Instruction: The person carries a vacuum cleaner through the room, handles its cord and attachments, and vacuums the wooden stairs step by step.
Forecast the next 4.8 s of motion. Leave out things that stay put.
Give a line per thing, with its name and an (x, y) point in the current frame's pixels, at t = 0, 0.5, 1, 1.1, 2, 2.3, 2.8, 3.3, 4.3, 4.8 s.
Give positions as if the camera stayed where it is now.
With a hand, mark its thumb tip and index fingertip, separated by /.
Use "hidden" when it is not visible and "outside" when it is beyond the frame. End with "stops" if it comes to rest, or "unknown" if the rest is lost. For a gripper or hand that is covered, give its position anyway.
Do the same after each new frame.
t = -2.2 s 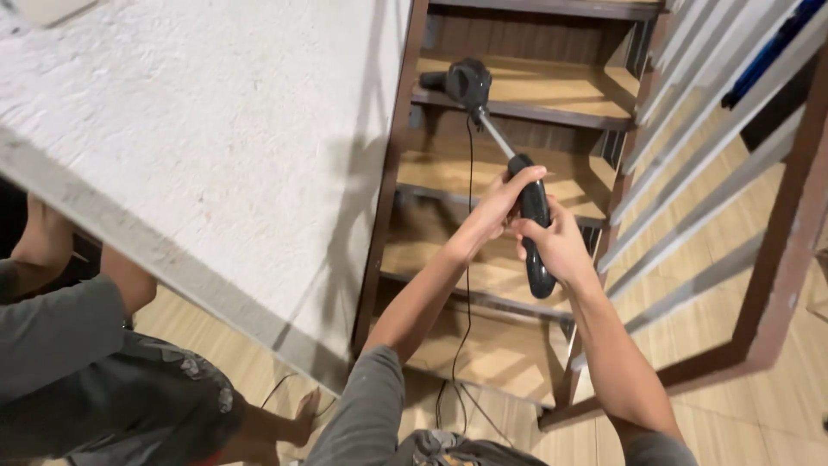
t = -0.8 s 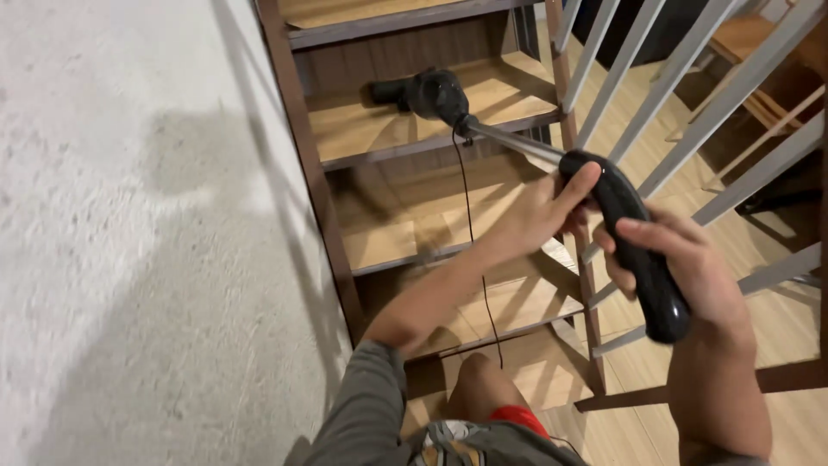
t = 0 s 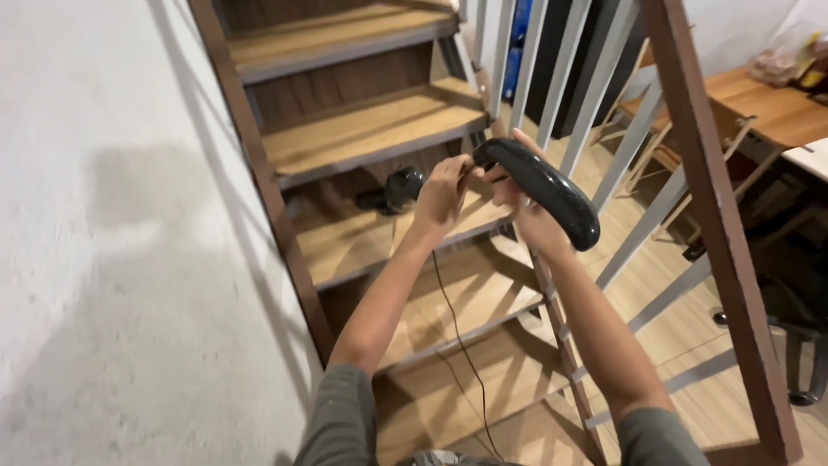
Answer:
black stick vacuum cleaner: (408, 189) (381, 175) (396, 186) (399, 185) (502, 167) (520, 157) (504, 118) (492, 129) (502, 33) outside
left hand: (470, 176)/(469, 162) (443, 166)/(437, 162) (457, 164)/(458, 157) (464, 166)/(464, 166) (567, 174)/(551, 178) (592, 163)/(580, 168) (556, 150)/(553, 146) (537, 150)/(536, 144) (546, 28)/(546, 5) outside
right hand: (506, 176)/(515, 134) (421, 150)/(441, 139) (425, 114)/(441, 127) (427, 110)/(444, 123) (586, 147)/(593, 158) (638, 137)/(644, 138) (627, 47)/(623, 59) (545, 98)/(538, 121) outside outside

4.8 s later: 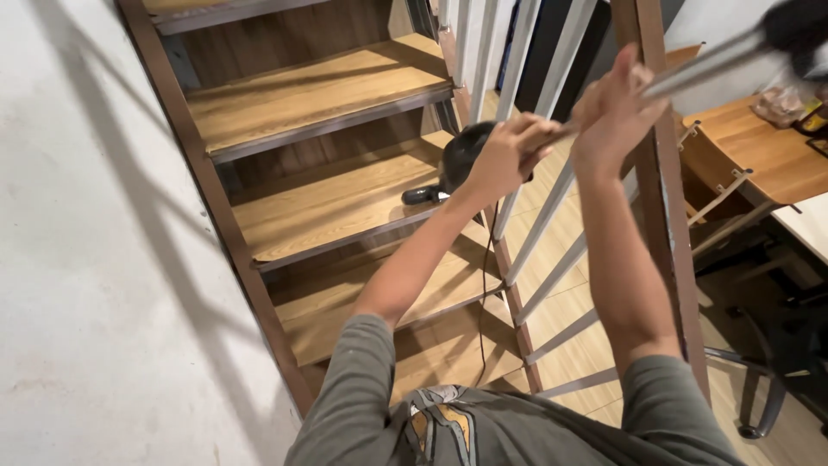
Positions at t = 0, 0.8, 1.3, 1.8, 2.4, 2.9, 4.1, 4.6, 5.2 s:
black stick vacuum cleaner: (468, 155) (446, 147) (451, 153) (464, 180) (465, 183) (453, 171) (362, 180) (316, 197) (312, 206)
left hand: (550, 147)/(560, 126) (499, 170)/(500, 153) (507, 187)/(506, 180) (541, 234)/(542, 228) (544, 244)/(545, 235) (533, 231)/(534, 222) (437, 209)/(433, 193) (402, 215)/(393, 196) (396, 214)/(385, 194)
right hand: (636, 52)/(619, 105) (560, 127)/(554, 158) (606, 192)/(581, 211) (625, 265)/(606, 278) (625, 274)/(605, 287) (596, 248)/(576, 260) (491, 182)/(486, 205) (431, 188)/(430, 212) (440, 170)/(445, 198)

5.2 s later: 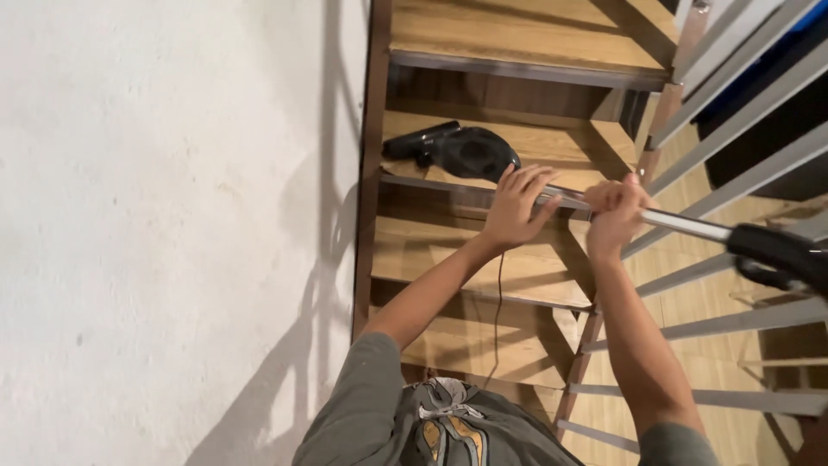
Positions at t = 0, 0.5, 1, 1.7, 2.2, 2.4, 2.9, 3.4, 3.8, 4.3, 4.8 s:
black stick vacuum cleaner: (477, 153) (486, 147) (486, 83) outside outside outside outside outside outside outside outside
left hand: (556, 200)/(555, 174) (573, 180)/(575, 152) (577, 85)/(577, 68) outside outside outside outside outside outside outside outside
right hand: (633, 177)/(619, 209) (670, 131)/(653, 167) (608, 21)/(607, 64) outside outside outside outside outside outside outside outside

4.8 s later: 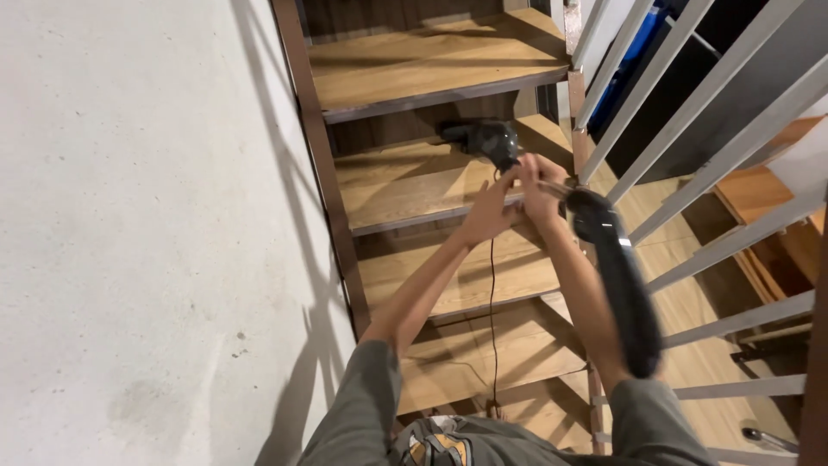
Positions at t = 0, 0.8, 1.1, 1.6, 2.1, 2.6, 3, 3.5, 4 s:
black stick vacuum cleaner: (494, 141) (529, 154) (529, 168) (533, 138) (573, 111) (584, 98) (567, 42) outside outside
left hand: (524, 207)/(522, 170) (567, 207)/(562, 171) (588, 221)/(583, 178) (556, 221)/(553, 181) (626, 187)/(640, 145) (653, 128)/(657, 122) (679, 23)/outside outside outside
right hand: (525, 156)/(525, 174) (631, 150)/(630, 182) (638, 181)/(632, 210) (606, 199)/(589, 212) (661, 158)/(650, 188) (692, 92)/(678, 125) outside outside outside

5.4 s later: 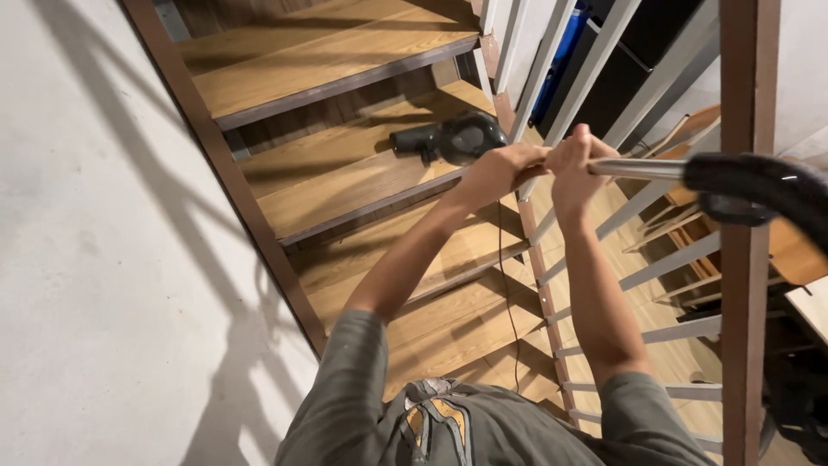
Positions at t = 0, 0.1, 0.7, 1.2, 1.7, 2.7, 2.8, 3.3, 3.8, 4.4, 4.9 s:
black stick vacuum cleaner: (471, 140) (475, 142) (488, 119) (457, 158) (369, 165) (322, 192) (334, 202) (374, 180) (450, 95) outside outside
left hand: (543, 173)/(553, 155) (550, 179)/(561, 160) (535, 184)/(546, 186) (559, 202)/(562, 192) (457, 207)/(459, 195) (417, 220)/(415, 211) (430, 227)/(429, 218) (483, 198)/(479, 189) (536, 126)/(532, 128) outside outside
right hand: (582, 129)/(569, 166) (594, 133)/(580, 170) (554, 182)/(544, 201) (628, 180)/(603, 209) (491, 181)/(487, 208) (440, 195)/(445, 222) (458, 202)/(461, 230) (516, 162)/(514, 196) (572, 68)/(565, 104) outside outside

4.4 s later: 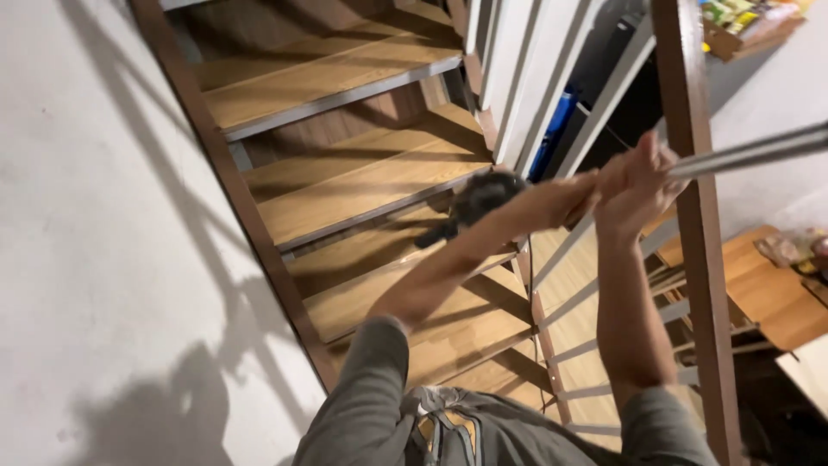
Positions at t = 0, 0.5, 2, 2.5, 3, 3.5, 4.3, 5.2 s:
black stick vacuum cleaner: (489, 198) (473, 131) (435, 153) (368, 174) (308, 176) (315, 192) (352, 117) outside
left hand: (593, 195)/(594, 194) (559, 161)/(556, 156) (528, 194)/(530, 187) (470, 190)/(463, 181) (399, 205)/(394, 209) (419, 204)/(410, 198) (450, 116)/(451, 107) outside
right hand: (652, 142)/(635, 180) (601, 121)/(580, 155) (564, 165)/(555, 196) (494, 154)/(497, 184) (414, 195)/(409, 214) (426, 166)/(435, 198) (454, 40)/(458, 75) outside

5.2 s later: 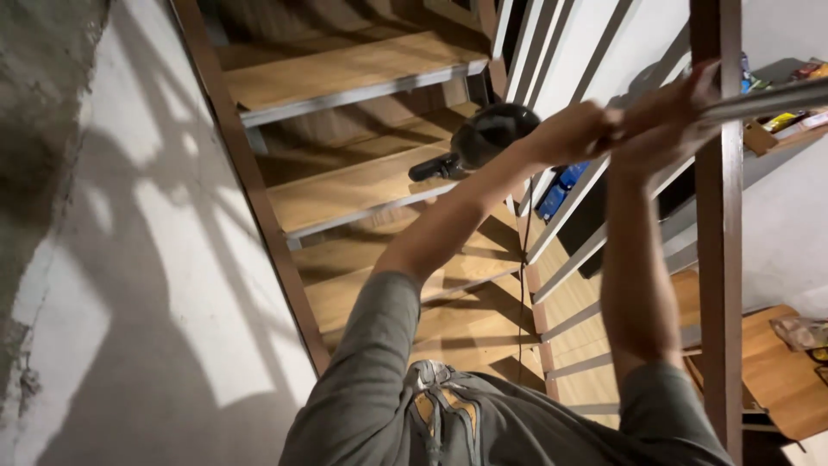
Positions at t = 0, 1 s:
black stick vacuum cleaner: (495, 136) (479, 123)
left hand: (621, 140)/(613, 146) (540, 182)/(536, 182)
right hand: (707, 96)/(693, 64) (558, 157)/(539, 181)

